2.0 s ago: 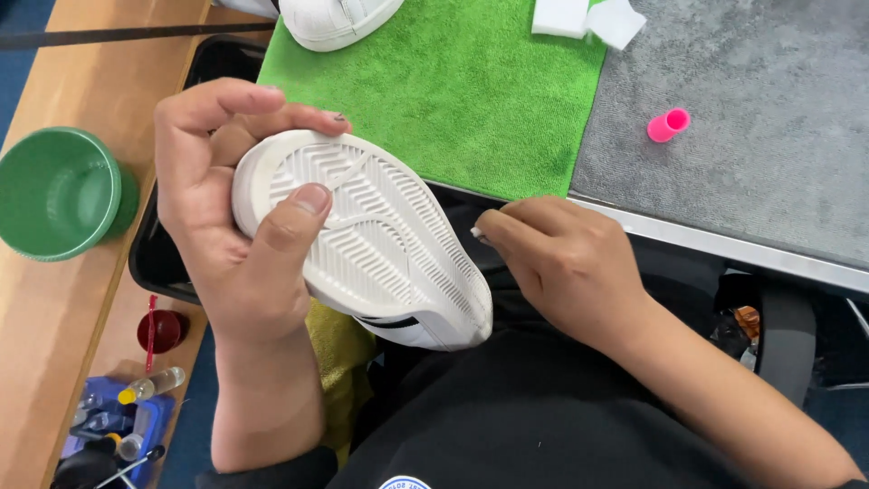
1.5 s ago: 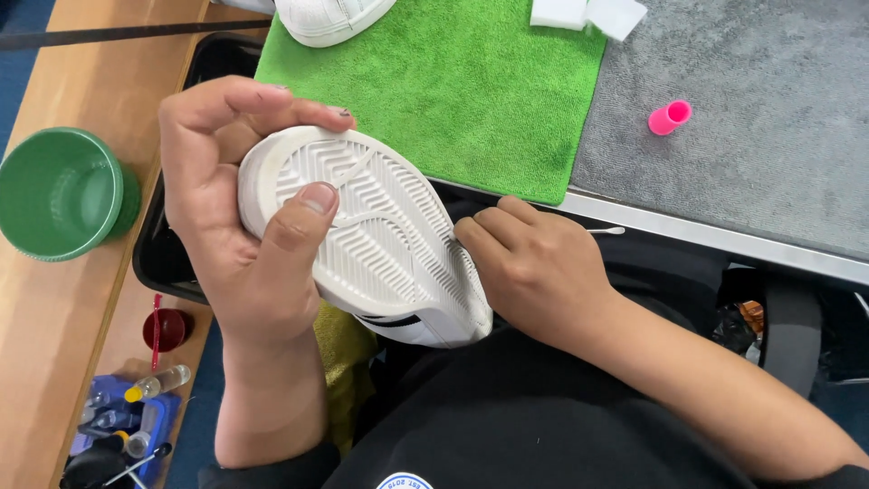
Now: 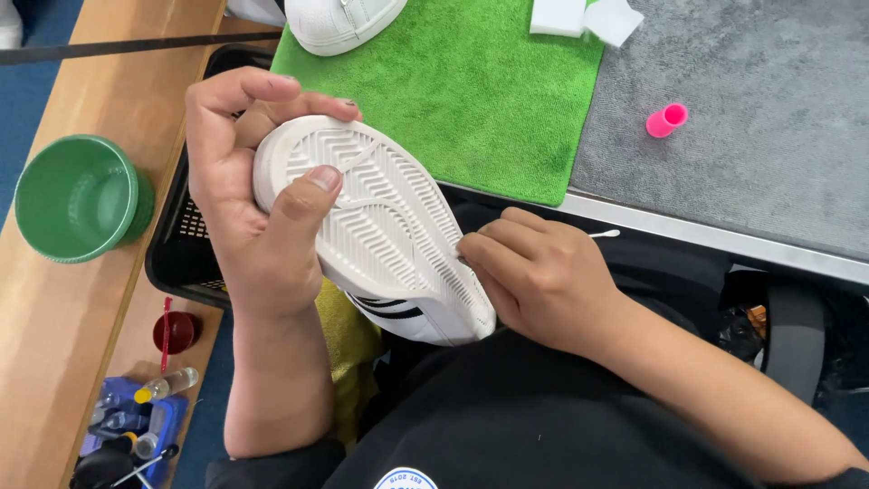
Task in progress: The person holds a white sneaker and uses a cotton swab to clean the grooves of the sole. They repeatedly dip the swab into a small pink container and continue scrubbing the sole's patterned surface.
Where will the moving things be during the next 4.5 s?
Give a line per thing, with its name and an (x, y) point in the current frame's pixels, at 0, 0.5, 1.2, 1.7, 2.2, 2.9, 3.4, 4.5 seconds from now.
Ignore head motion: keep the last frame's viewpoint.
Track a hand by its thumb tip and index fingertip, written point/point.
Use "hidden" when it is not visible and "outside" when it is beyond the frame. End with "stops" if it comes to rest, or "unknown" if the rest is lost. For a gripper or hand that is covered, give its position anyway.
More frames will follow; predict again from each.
cotton swab: (538, 243) (515, 251) (511, 268) (544, 244) (538, 245) (540, 245) (533, 260) (523, 260)
left hand: (329, 167)/(282, 98) (328, 163)/(285, 97) (329, 169)/(287, 99) (299, 183)/(254, 115) (314, 185)/(272, 125) (322, 187)/(276, 130) (325, 179)/(278, 118) (327, 181)/(281, 121)
right hand: (471, 255)/(463, 250) (449, 260)/(450, 265) (451, 282)/(437, 274) (483, 247)/(480, 244) (492, 250)/(489, 262) (497, 250)/(494, 261) (475, 271)/(475, 278) (467, 271)/(463, 279)

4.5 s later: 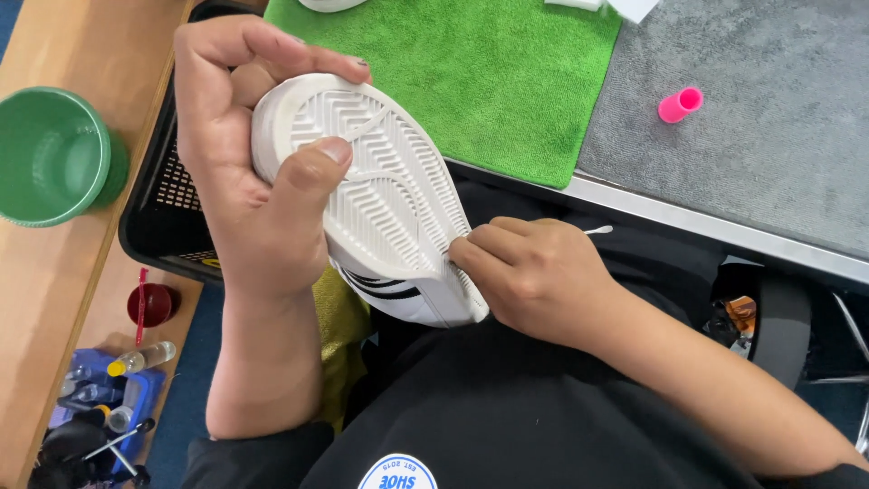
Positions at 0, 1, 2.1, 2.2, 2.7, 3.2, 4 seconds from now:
cotton swab: (530, 242) (545, 221) (534, 253) (533, 253) (537, 239) (534, 261) (537, 236)
right hand: (471, 252)/(466, 260) (485, 227)/(489, 233) (482, 260)/(477, 271) (480, 263)/(473, 269) (480, 248)/(476, 252) (463, 278)/(467, 277) (477, 241)/(478, 251)

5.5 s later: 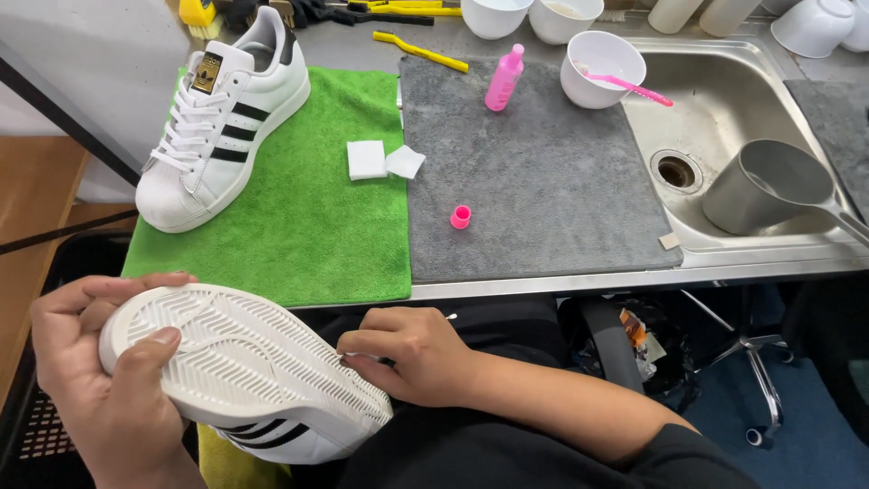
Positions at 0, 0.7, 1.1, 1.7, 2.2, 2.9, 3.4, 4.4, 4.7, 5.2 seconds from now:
white sneaker with black stripes: (251, 374) (244, 384) (224, 387) (221, 378) (225, 383) (241, 366) (246, 366) (243, 381) (244, 380) (238, 376)
cotton swab: (398, 338) (392, 342) (380, 348) (370, 350) (376, 347) (386, 341) (388, 340) (398, 327) (401, 331) (396, 334)
left hand: (168, 329)/(122, 295) (164, 344)/(113, 308) (156, 349)/(112, 315) (168, 345)/(128, 307) (170, 342)/(127, 307) (164, 344)/(121, 304) (173, 337)/(131, 303) (140, 362)/(89, 318) (135, 367)/(82, 323) (165, 353)/(115, 319)
right hand: (346, 355)/(341, 354) (352, 362)/(331, 332) (338, 374)/(328, 372) (326, 374)/(322, 374) (334, 367)/(335, 376) (341, 366)/(348, 374) (351, 364)/(351, 375) (364, 340)/(355, 339) (354, 349)/(351, 344) (357, 350)/(366, 362)

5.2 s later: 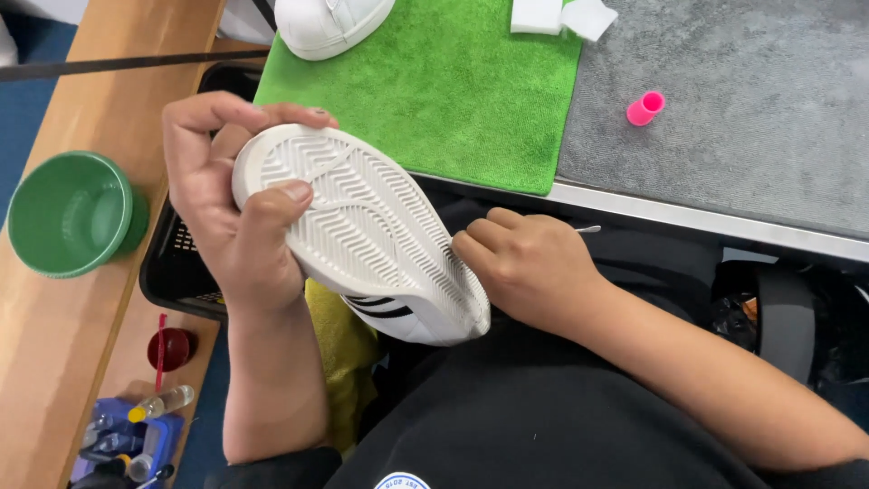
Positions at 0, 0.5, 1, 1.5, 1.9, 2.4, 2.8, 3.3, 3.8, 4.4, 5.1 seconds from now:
white sneaker with black stripes: (367, 235) (360, 250) (335, 257) (336, 263) (342, 254) (342, 246) (343, 254) (344, 245) (346, 243) (342, 243) (335, 243)
cotton swab: (525, 240) (543, 243) (521, 248) (545, 249) (526, 250) (523, 241) (540, 256) (535, 241) (524, 242) (518, 261) (510, 278)
left hand: (298, 186)/(253, 131) (286, 196)/(236, 133) (291, 186)/(243, 129) (288, 194)/(238, 133) (284, 188)/(237, 126) (295, 179)/(253, 122) (298, 183)/(254, 125) (284, 179)/(242, 120) (292, 181)/(252, 121) (295, 170)/(256, 114) (295, 169)/(260, 109)
right hand: (476, 246)/(483, 261) (480, 246)/(490, 250) (460, 251)/(468, 257) (493, 237)/(506, 267) (470, 256)/(472, 259) (465, 247)/(475, 254) (495, 259)/(495, 272) (478, 242)/(481, 247) (459, 251)/(471, 256) (467, 269)/(466, 277) (451, 300)/(450, 293)

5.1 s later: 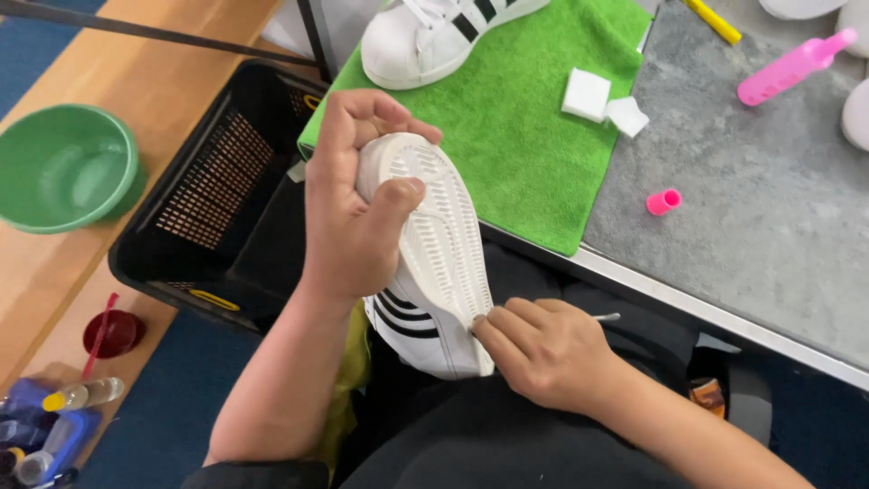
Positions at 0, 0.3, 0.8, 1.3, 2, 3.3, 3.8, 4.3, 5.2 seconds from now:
white sneaker with black stripes: (428, 258) (431, 261) (433, 261) (432, 262) (450, 257) (457, 273) (461, 272) (449, 270) (449, 270)
cotton swab: (545, 322) (559, 300) (554, 294) (553, 291) (562, 280) outside (831, 102) (767, 307) (759, 348)
left hand: (411, 185)/(399, 128) (400, 181)/(388, 127) (400, 181)/(385, 124) (412, 180)/(407, 128) (469, 136)/(475, 97) (516, 117)/(512, 101) (511, 120)/(510, 100) (543, 69)/(544, 11) unknown
right hand: (488, 332)/(482, 325) (514, 298)/(514, 299) (504, 290)/(505, 293) (499, 288)/(503, 293) (570, 278)/(559, 260) outside outside/(834, 112) (799, 336)/(776, 290) (797, 373)/(764, 321)

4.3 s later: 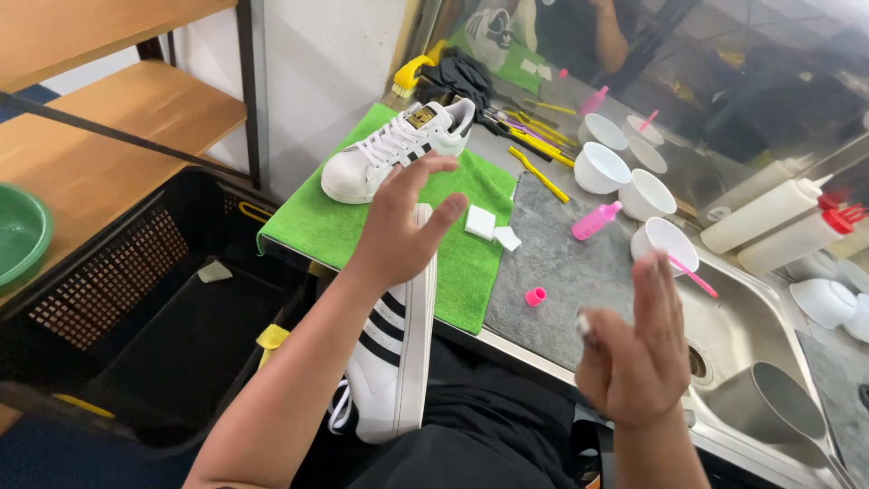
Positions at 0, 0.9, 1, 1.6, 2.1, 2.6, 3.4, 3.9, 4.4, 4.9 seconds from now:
white sneaker with black stripes: (396, 326) (396, 326) (396, 326) (396, 326) (396, 326) (396, 326) (396, 326) (455, 301) (469, 297) (471, 307)
cotton swab: (584, 326) (591, 364) (612, 330) (590, 367) (571, 399) (545, 391) (520, 384) (510, 379) (520, 379) (496, 369)
left hand: (462, 196)/(459, 169) (534, 197)/(606, 151) (524, 202)/(596, 159) (470, 183)/(471, 129) (486, 215)/(478, 149) (486, 213)/(481, 152) (435, 178)/(410, 135) (418, 214)/(430, 209) (403, 238)/(417, 221) (417, 264)/(431, 241)
right hand: (597, 335)/(589, 319) (610, 374)/(592, 348) (624, 338)/(617, 324) (626, 380)/(624, 385) (584, 405)/(582, 407) (595, 359)/(594, 373) (523, 383)/(515, 386) (514, 381)/(502, 370) (517, 383)/(511, 367) (493, 375)/(492, 366)

